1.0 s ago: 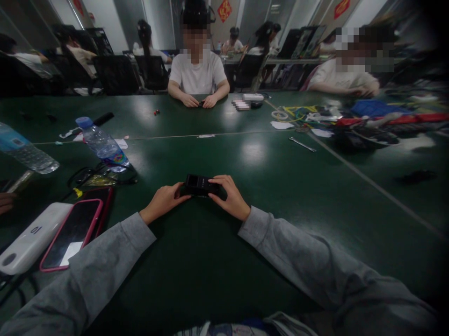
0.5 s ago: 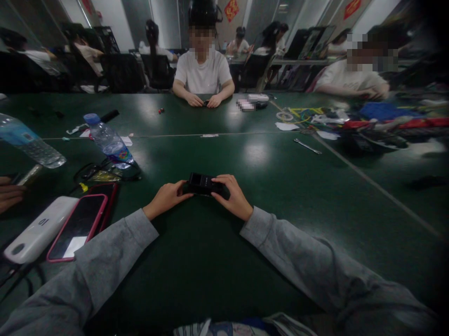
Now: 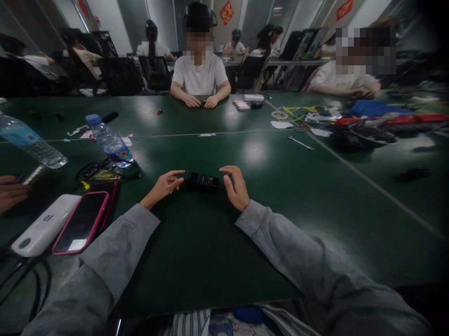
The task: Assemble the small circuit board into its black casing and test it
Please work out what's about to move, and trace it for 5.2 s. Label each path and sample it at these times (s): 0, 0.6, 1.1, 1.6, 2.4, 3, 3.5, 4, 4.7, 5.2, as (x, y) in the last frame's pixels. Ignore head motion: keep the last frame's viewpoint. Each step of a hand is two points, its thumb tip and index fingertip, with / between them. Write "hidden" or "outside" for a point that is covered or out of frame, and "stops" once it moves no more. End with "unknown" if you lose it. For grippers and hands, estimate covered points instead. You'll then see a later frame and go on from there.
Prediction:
black plastic casing: (203, 182) (203, 182) (203, 182) (203, 182) (198, 184) (197, 190) (217, 174) (217, 177) stops
left hand: (184, 179)/(185, 172) (152, 160)/(158, 162) (136, 155)/(142, 163) (175, 154)/(178, 162) (194, 196)/(190, 175) (192, 203)/(189, 183) stops
right hand: (226, 177)/(220, 172) (229, 169)/(224, 170) (243, 147)/(234, 158) unknown

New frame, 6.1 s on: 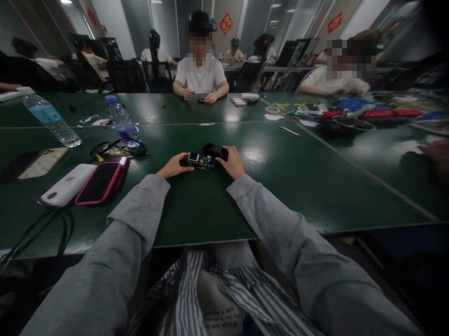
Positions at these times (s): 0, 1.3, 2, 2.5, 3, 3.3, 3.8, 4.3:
black plastic casing: (216, 152) (202, 153) (202, 157) (199, 161) stops
right hand: (218, 157)/(221, 148) (207, 160)/(209, 146) (206, 163)/(207, 150) (206, 169)/(205, 155) stops

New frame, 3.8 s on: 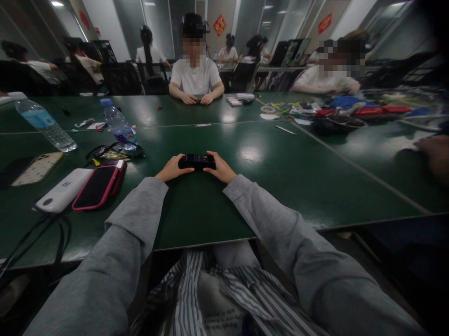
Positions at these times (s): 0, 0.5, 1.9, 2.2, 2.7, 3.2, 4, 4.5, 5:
black plastic casing: (197, 161) (197, 161) (198, 161) (198, 162) (198, 161) (199, 162) (216, 146) (215, 152) (214, 153)
right hand: (204, 170)/(206, 151) (204, 170)/(204, 153) (205, 169)/(205, 154) (205, 169)/(205, 154) (205, 169)/(205, 154) (205, 170)/(205, 153) (216, 153)/(223, 142) (217, 159)/(222, 147) (217, 160)/(221, 148)

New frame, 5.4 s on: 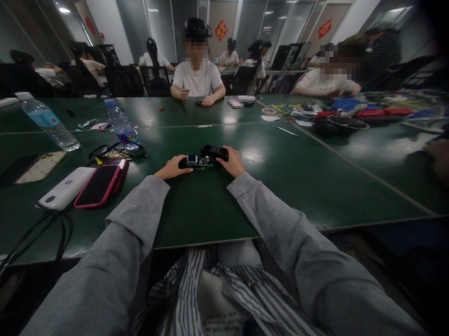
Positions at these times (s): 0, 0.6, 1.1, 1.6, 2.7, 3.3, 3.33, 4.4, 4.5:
left hand: (191, 170)/(189, 159) (190, 168)/(189, 160) (191, 168)/(189, 160) (191, 169)/(190, 158) (191, 170)/(190, 159) (188, 162)/(186, 152) (187, 162)/(185, 152) stops
right hand: (218, 158)/(222, 147) (219, 152)/(221, 147) (215, 158)/(211, 152) (211, 163)/(208, 157) (212, 164)/(210, 157) (206, 163)/(207, 161) (205, 163)/(206, 162) (203, 166)/(202, 166) (203, 166)/(202, 166)

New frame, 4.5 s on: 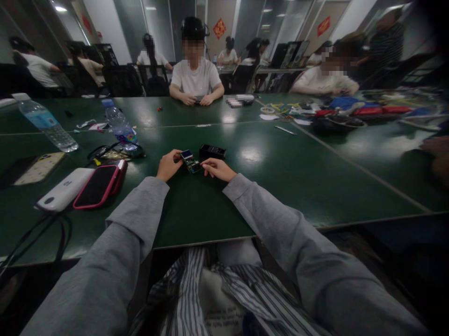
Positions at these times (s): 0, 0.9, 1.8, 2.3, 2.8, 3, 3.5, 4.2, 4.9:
black plastic casing: (213, 152) (213, 152) (213, 152) (213, 153) (208, 143) (197, 151) (193, 157) stops
left hand: (183, 160)/(184, 154) (186, 164)/(186, 152) (189, 169)/(188, 156) stops
right hand: (202, 166)/(201, 166) (203, 166)/(205, 159) (218, 154)/(216, 147) (217, 159)/(216, 147) (212, 152)/(214, 138) (204, 159)/(201, 144) (203, 163)/(198, 150) (202, 169)/(200, 152) (202, 167)/(203, 154)

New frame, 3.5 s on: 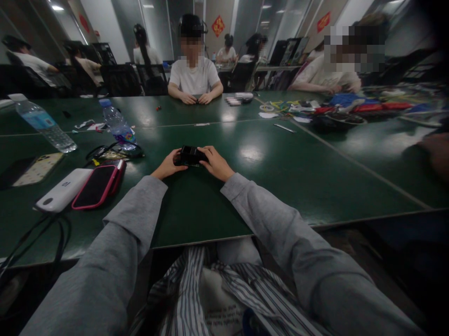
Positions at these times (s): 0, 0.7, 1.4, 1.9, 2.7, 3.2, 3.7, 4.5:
left hand: (188, 169)/(184, 150) (188, 168)/(186, 151) (188, 168)/(185, 151) (188, 168)/(186, 151) (185, 156)/(186, 143) stops

